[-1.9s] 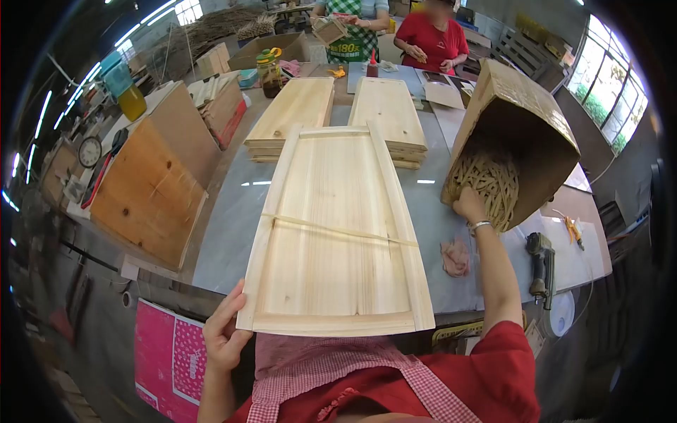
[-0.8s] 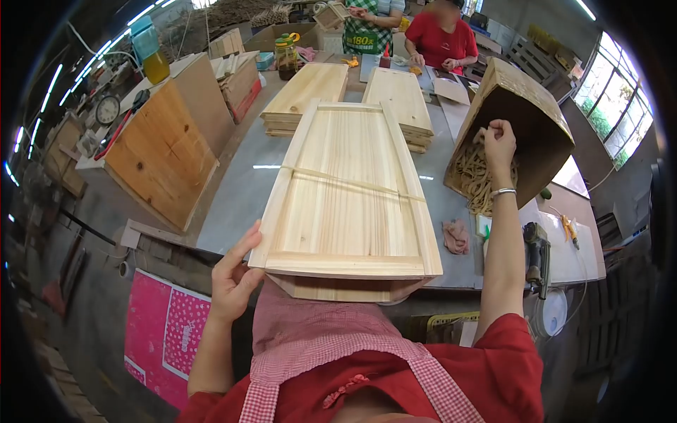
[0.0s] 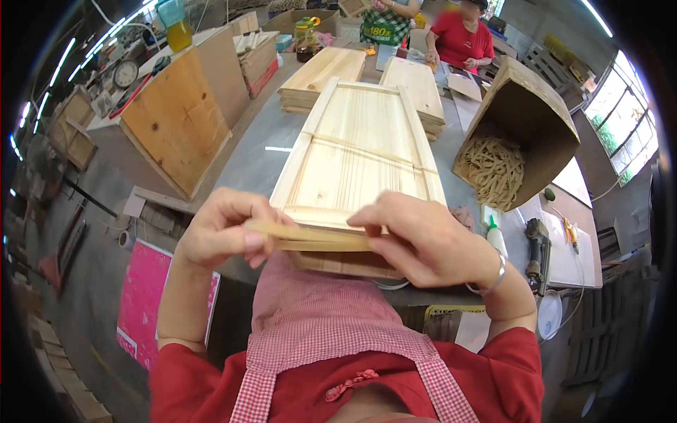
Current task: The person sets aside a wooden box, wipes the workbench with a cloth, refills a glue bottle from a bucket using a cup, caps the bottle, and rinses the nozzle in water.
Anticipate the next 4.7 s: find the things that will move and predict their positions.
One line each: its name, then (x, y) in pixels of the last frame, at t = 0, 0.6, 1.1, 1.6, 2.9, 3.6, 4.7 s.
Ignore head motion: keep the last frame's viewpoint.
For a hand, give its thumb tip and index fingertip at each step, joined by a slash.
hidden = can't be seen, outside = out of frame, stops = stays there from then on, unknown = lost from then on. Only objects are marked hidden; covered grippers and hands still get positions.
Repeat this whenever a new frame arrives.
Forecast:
tapered wooden box: (360, 174) (360, 174) (357, 220) (361, 182) (359, 170) (362, 180) (351, 101)
tan rubber band: (370, 153) (370, 153) (370, 153) (370, 153) (370, 153) (361, 137) (333, 166)
tan rubber band: (312, 237) (333, 257) (358, 194) (363, 212) (363, 212) (352, 240) (313, 209)
left hand: (261, 237)/(254, 249) (240, 243)/(232, 241) (266, 269)/(278, 256) (303, 176)/(306, 136) (308, 94)/(299, 98) (329, 108)/(312, 116) (131, 1)/(135, 0)
right hand: (378, 243)/(367, 231) (483, 254)/(484, 263) (421, 265)/(425, 266) (430, 204)/(429, 188) (443, 127)/(440, 141) (408, 115)/(413, 127) (405, 141)/(428, 120)

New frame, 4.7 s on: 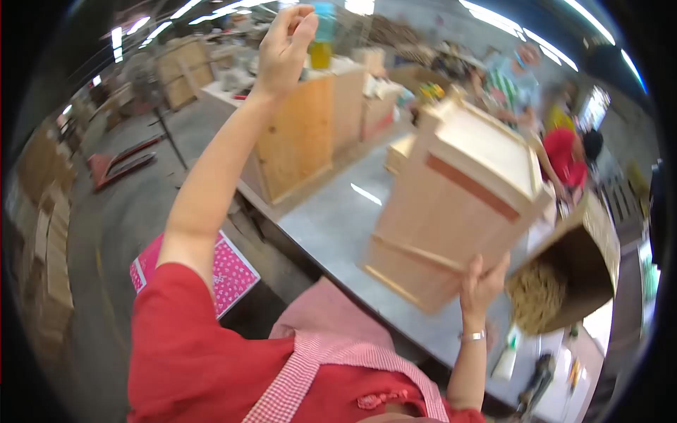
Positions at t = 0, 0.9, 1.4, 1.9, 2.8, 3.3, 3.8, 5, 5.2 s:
tapered wooden box: (455, 206) (451, 208) (428, 208) (439, 212) (473, 239) (472, 233) (445, 226) (434, 211) (444, 209)
tan rubber band: (418, 254) (452, 269) (421, 268) (414, 266) (506, 344) (490, 344) (409, 274) (405, 263) (413, 245)
tan rubber band: (394, 287) (423, 298) (402, 299) (390, 299) (470, 371) (449, 376) (380, 299) (353, 276) (365, 276)
left hand: (312, 18)/(314, 17) (403, 203)/(392, 190) (554, 200)/(570, 165) (555, 201)/(578, 170) (471, 146)/(476, 118) (415, 125)/(417, 113) (317, 48)/(335, 53) (380, 216)/(378, 221) (383, 180)/(379, 188)
right hand: (480, 257)/(504, 246) (468, 263)/(480, 266) (478, 247)/(460, 261) (469, 238)/(467, 241) (547, 209)/(558, 199) (548, 197)/(553, 211) stops

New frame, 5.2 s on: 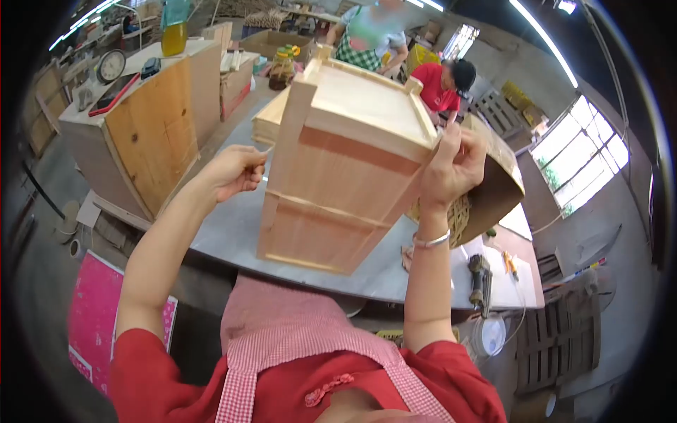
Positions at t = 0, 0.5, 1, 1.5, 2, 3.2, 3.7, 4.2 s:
tapered wooden box: (347, 164) (345, 153) (354, 110) (354, 111) (366, 109) (343, 145) (345, 135) (346, 140)
tan rubber band: (304, 263) (298, 237) hidden hidden hidden hidden hidden hidden
pink cloth rag: (407, 257) (407, 257) hidden hidden hidden (402, 264) (371, 120) (411, 162)
left hand: (263, 153)/(262, 162) (295, 90)/(302, 75) (255, 11)/(258, 9) (305, 21)/(313, 29) (331, 43)/(335, 61) (317, 43)/(317, 59) (320, 42)/(320, 59) (323, 44)/(323, 61)
right hand: (451, 128)/(449, 140) (456, 130)/(452, 140) (457, 131)/(453, 141) (448, 138)/(450, 143) (428, 78)/(427, 86) (416, 261)/(422, 254) (417, 110)/(408, 101) (484, 114)/(478, 105)

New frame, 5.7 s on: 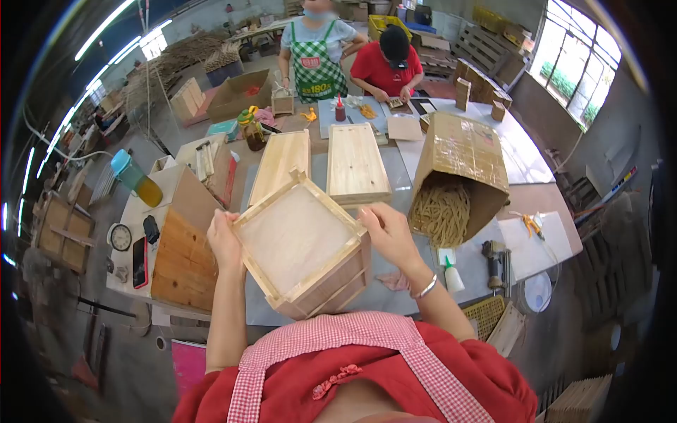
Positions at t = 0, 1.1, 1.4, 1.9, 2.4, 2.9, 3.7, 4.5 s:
tapered wooden box: (304, 243) (291, 241) (292, 239) (298, 248) (296, 250) (295, 252) (289, 259) (291, 259)
tan rubber band: (336, 291) hidden hidden hidden hidden hidden hidden (342, 252)
left hand: (217, 209)/(234, 217) (208, 217)/(220, 215) (238, 184)/(252, 185) (238, 190)/(252, 192) (229, 198)/(244, 200) (232, 193)/(247, 203) (224, 193)/(237, 202) (222, 196)/(234, 208)
right hand: (359, 210)/(360, 214) (329, 173)/(336, 186) (327, 172)/(334, 186) (331, 175)/(334, 190) (321, 172)/(324, 187) (321, 178)/(323, 191) (324, 172)/(324, 180) (412, 228)/(416, 232)

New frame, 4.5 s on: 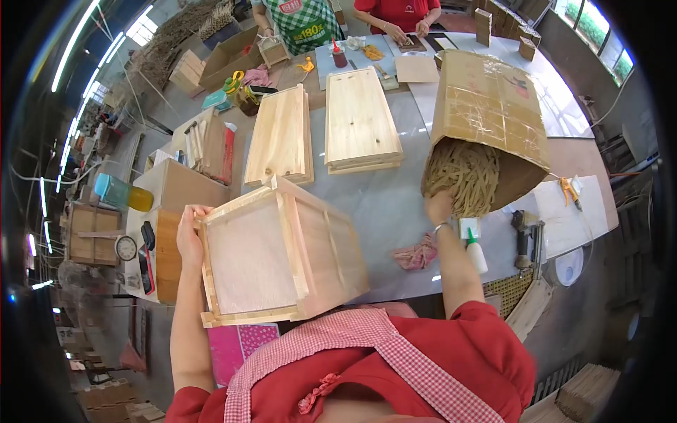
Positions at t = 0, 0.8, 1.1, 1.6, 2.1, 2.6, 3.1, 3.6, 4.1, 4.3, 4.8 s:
tapered wooden box: (280, 252) (238, 268) (238, 268) (238, 268) (238, 268) (238, 268) (260, 265) (250, 263) (253, 262) (263, 260) (267, 273)
tan rubber band: (331, 245) hidden hidden hidden hidden hidden hidden hidden hidden hidden (251, 337)
tan rubber band: hidden (193, 293) (218, 299) (237, 239) (269, 309) (277, 306) (284, 304) (268, 303) (279, 301) (274, 306) (263, 317)
left hand: (185, 208)/(200, 218) (194, 285)/(173, 263) (186, 306)/(182, 304) (187, 270)/(180, 269) (214, 323)/(194, 310) (215, 324)/(197, 310) (209, 256)/(203, 229) (199, 260)/(199, 236) (175, 240)/(192, 232) (174, 198)/(204, 200) (183, 264)/(208, 247)
right hand: (429, 195)/(434, 199) (191, 308)/(200, 301) (213, 316)/(224, 306) (301, 224)/(332, 215) (312, 317)/(321, 300) (318, 311)/(312, 292) (295, 235)/(296, 200) (280, 230)/(279, 198) (338, 268)/(336, 267) (286, 324)/(287, 316) (283, 272)/(297, 242)

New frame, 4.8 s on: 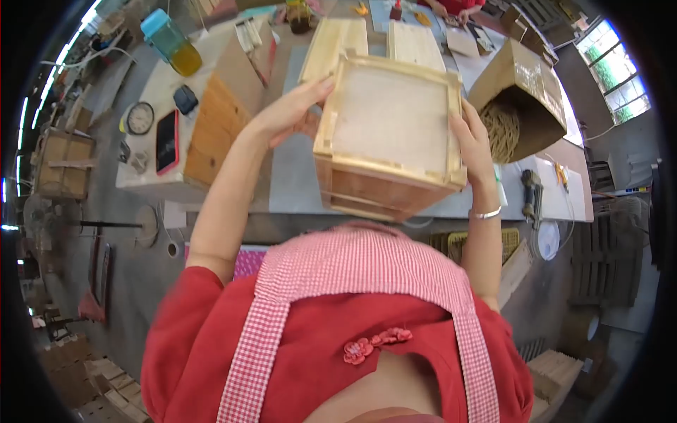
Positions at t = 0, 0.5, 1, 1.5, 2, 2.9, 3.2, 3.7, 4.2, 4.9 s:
tapered wooden box: (389, 132) (384, 121) (385, 110) (360, 109) (368, 77) (369, 107) (377, 108) (408, 106) (395, 93) (369, 102)
tan rubber band: (365, 201) (384, 181) (388, 174) (383, 118) (374, 56) hidden hidden hidden hidden hidden
tan rubber band: (386, 174) (386, 148) (377, 146) hidden hidden hidden hidden hidden hidden hidden
left hand: (329, 80)/(334, 88) (328, 70)/(329, 64) (305, 78)/(308, 85) (321, 84)/(334, 94) (280, 33)/(329, 47) (274, 113)/(272, 97) (460, 153)/(472, 116) (460, 153)/(466, 121) (453, 55)/(440, 34) (405, 35)/(388, 18)
right hand: (454, 112)/(454, 99) (446, 89)/(438, 75) (443, 85)/(427, 87) (415, 130)/(399, 135) (466, 63)/(444, 52) (466, 115)/(445, 113) (462, 102)/(441, 108) (469, 137)/(464, 147) (437, 62)/(430, 70) (442, 50)/(436, 49)

